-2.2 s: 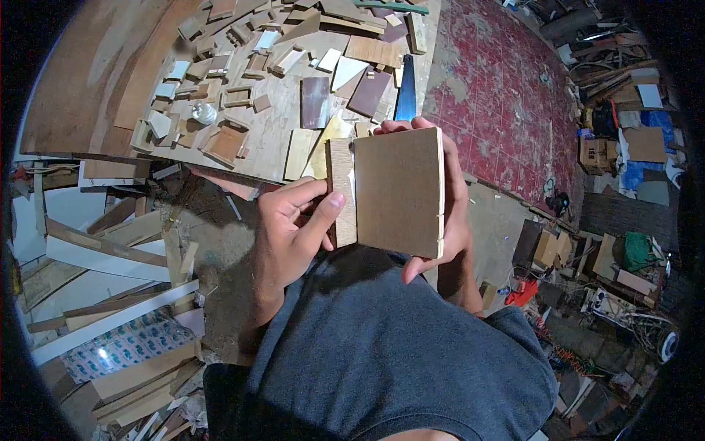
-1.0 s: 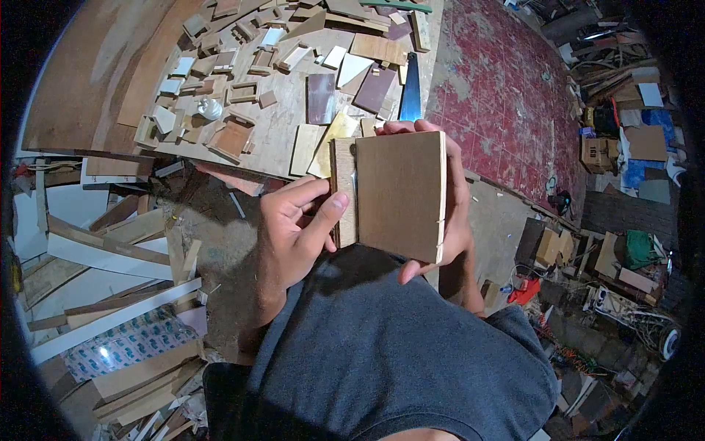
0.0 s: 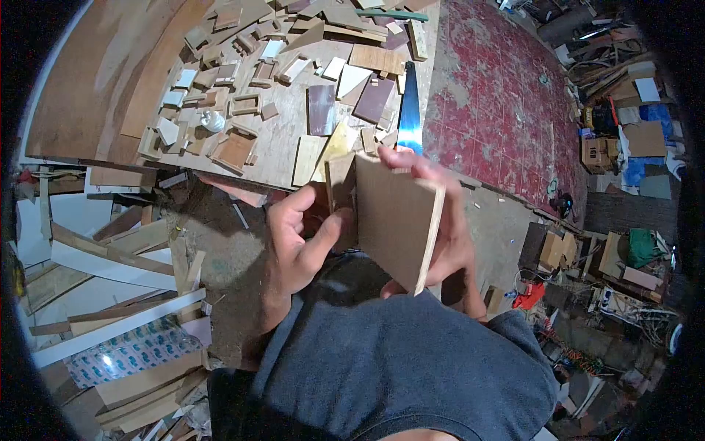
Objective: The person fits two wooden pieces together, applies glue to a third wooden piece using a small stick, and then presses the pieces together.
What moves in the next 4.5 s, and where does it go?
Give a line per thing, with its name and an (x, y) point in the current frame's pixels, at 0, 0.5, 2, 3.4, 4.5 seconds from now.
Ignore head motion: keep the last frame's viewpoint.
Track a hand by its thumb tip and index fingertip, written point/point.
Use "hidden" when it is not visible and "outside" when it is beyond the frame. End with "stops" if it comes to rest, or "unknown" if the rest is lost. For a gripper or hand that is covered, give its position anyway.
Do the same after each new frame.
square plywood panel: (397, 223) (388, 223) (400, 198) (413, 195) (409, 162)
narrow plywood strip: (342, 198) (338, 189) (337, 167) (339, 179) (340, 162)
left hand: (345, 212)/(345, 206) (349, 203)/(347, 185) (336, 183)/(330, 182) (335, 187)/(341, 178) (338, 204)/(340, 153)
right hand: (390, 294)/(419, 167) (396, 252)/(399, 240) (387, 266)/(426, 176) (400, 275)/(440, 136) (429, 252)/(428, 92)

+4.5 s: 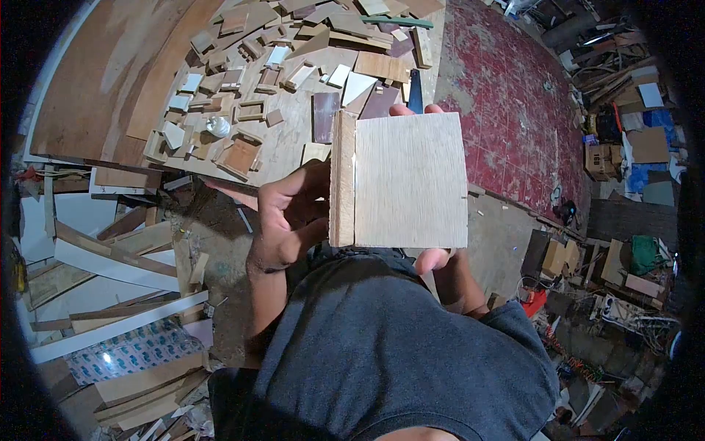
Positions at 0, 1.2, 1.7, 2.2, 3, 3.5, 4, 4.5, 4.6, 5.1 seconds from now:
square plywood panel: (410, 181) (415, 170) (417, 168) (416, 177) (418, 196) (411, 190) (400, 191) (373, 190) (362, 191) (349, 183)
narrow plywood strip: (343, 179) (346, 170) (348, 170) (347, 179) (349, 183) (344, 168) (332, 165) (306, 156) (300, 154) (306, 127)
left hand: (340, 220)/(343, 169) (363, 254)/(332, 121) (371, 253)/(335, 121) (372, 258)/(337, 126) (367, 276)/(342, 155) (378, 266)/(353, 190) (356, 254)/(328, 199) (342, 194)/(300, 148) (309, 244)/(266, 195) (332, 237)/(287, 194)
right hand: (426, 270)/(430, 109) (443, 248)/(428, 99) (446, 249)/(426, 97) (439, 265)/(429, 105) (418, 308)/(457, 119) (394, 294)/(463, 125) unknown

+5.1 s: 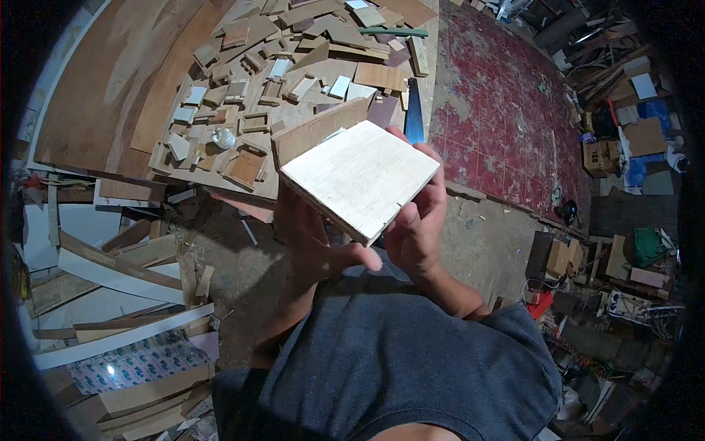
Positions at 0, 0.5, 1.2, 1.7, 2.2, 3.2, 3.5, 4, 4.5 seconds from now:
square plywood panel: (360, 179) (330, 191) (330, 195) (306, 202) (204, 237) (267, 218) (302, 224) stops
narrow plywood strip: (319, 128) (303, 133) (304, 136) (294, 148) (193, 197) (268, 179) (299, 183) stops
left hand: (344, 233)/(301, 192) (360, 242)/(352, 200) (331, 239)/(326, 204) (269, 235)/(260, 202) (187, 265)/(183, 234) (239, 255)/(252, 212) (275, 263)/(274, 216) (284, 269)/(276, 219) (291, 259)/(278, 221)
right hand: (403, 211)/(413, 139) (374, 225)/(391, 165) (372, 228)/(391, 174) (424, 153)/(411, 136) (368, 193)/(374, 189) (385, 179)/(387, 179) (388, 171)/(386, 171) (393, 167)/(398, 164) (394, 150)/(392, 149)

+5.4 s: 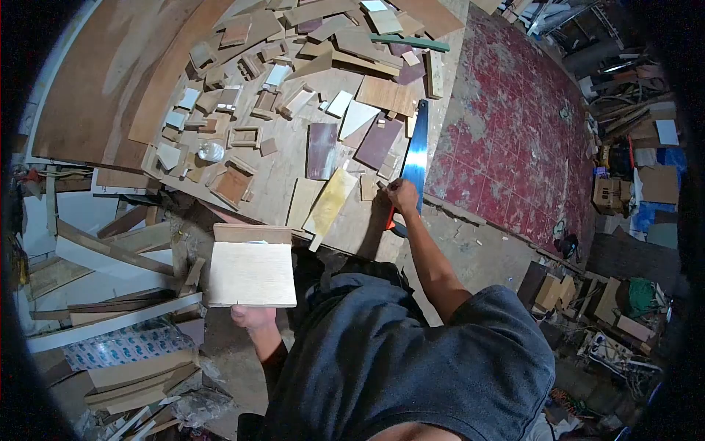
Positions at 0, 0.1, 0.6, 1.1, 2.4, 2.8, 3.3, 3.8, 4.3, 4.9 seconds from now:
square plywood panel: (251, 275) (250, 274) (253, 277) (252, 275) (250, 289) (251, 288) (290, 273) (322, 308) (329, 333) (346, 345)
narrow plywood strip: (252, 234) (252, 233) (254, 237) (253, 234) (249, 250) (249, 248) (281, 227) (311, 250) (310, 284) (326, 303)
small flat wooden stick: (356, 165) (356, 165) (356, 165) (356, 165) (340, 150) (343, 150) (337, 259) (334, 276) (329, 298) (351, 307)
left hand: (235, 309)/(231, 261) (234, 307)/(231, 262) (236, 314)/(233, 266) (235, 310)/(234, 261) (232, 318)/(231, 283) (240, 323)/(233, 280) (286, 314)/(261, 265) (320, 366)/(278, 299) (351, 372)/(292, 289) (377, 362)/(316, 290)
right hand: (386, 188)/(391, 188) (388, 185)/(393, 183) (361, 173)/(359, 168) (364, 163)/(368, 163) (347, 167)/(342, 162) (353, 155)/(355, 154) (363, 246)/(365, 237) (354, 258)/(330, 249) (342, 281)/(320, 273) (355, 288)/(336, 286)

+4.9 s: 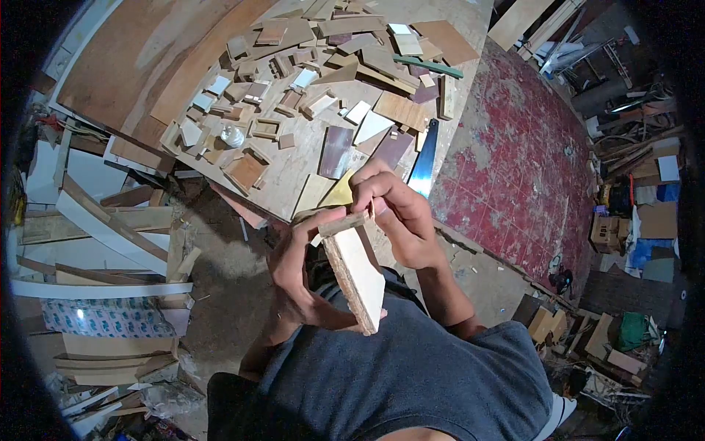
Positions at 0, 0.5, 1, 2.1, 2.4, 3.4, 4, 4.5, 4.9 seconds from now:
square plywood panel: (355, 276) (360, 285) (366, 299) (312, 230) (300, 246) (310, 241) (309, 237) (305, 235) (303, 234)
narrow plywood strip: (344, 223) (354, 231) (359, 244) (377, 180) (382, 199) (365, 226) (371, 226) (374, 220) (376, 214)
small flat wooden stick: (371, 208) (385, 220) (395, 234) (392, 159) (389, 168) (376, 199) (380, 202) (396, 213) (397, 214)
left hand: (382, 304)/(336, 210) (398, 304)/(324, 222) (388, 323)/(347, 252) (260, 219)/(286, 197) (253, 224)/(294, 205) (271, 225)/(276, 211) (271, 218)/(280, 211) (267, 220)/(270, 212) (267, 231)/(263, 218)
right hand: (373, 205)/(355, 207) (381, 210)/(369, 212) (387, 217)/(378, 222) (391, 162)/(380, 163) (401, 177)/(385, 173) (384, 205)/(371, 199) (389, 205)/(379, 216) (388, 204)/(385, 219) (387, 206)/(388, 212)

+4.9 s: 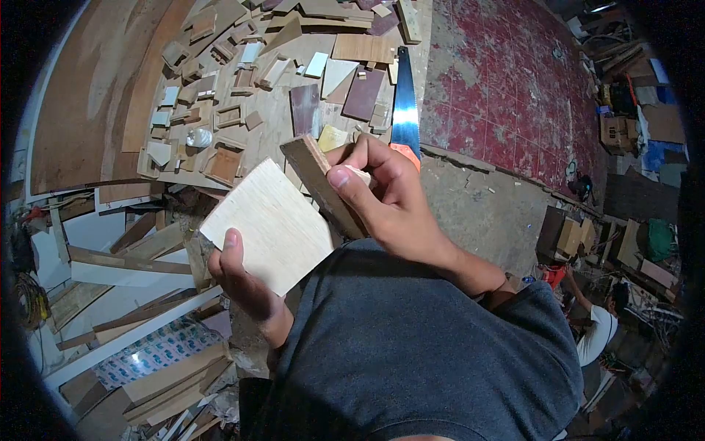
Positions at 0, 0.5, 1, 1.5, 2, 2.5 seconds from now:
square plywood panel: (268, 226) (278, 226) (278, 234) (281, 239) (285, 244) (284, 245)
narrow plywood strip: (324, 187) (317, 194) (318, 197) (324, 200) (328, 208) (326, 214)
small flat wooden stick: (358, 174) (350, 186) (353, 189) (361, 195) (366, 208) (362, 205)
left hand: (225, 240)/(225, 224) (235, 234)/(237, 229) (255, 242)/(255, 213) (258, 257)/(254, 221) (254, 260)/(250, 234) (258, 267)/(241, 233)
right hand: (332, 174)/(340, 179) (324, 193)/(338, 190) (327, 194)/(343, 192) (339, 201)/(350, 197) (345, 216)/(352, 208) (339, 215)/(352, 209)

